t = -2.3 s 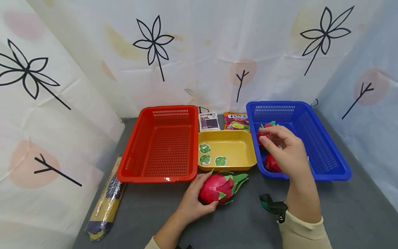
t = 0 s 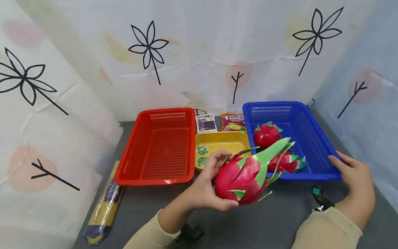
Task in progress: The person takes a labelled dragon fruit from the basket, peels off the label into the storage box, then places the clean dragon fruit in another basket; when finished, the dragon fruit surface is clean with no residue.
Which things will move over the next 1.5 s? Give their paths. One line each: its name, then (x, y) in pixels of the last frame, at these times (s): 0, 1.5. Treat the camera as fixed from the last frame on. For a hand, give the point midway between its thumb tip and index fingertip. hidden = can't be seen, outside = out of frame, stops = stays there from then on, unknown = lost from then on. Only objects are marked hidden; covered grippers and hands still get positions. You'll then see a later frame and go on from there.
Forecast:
pink dragon fruit with green tips: (243, 179) (306, 136)
left hand: (234, 177) (304, 131)

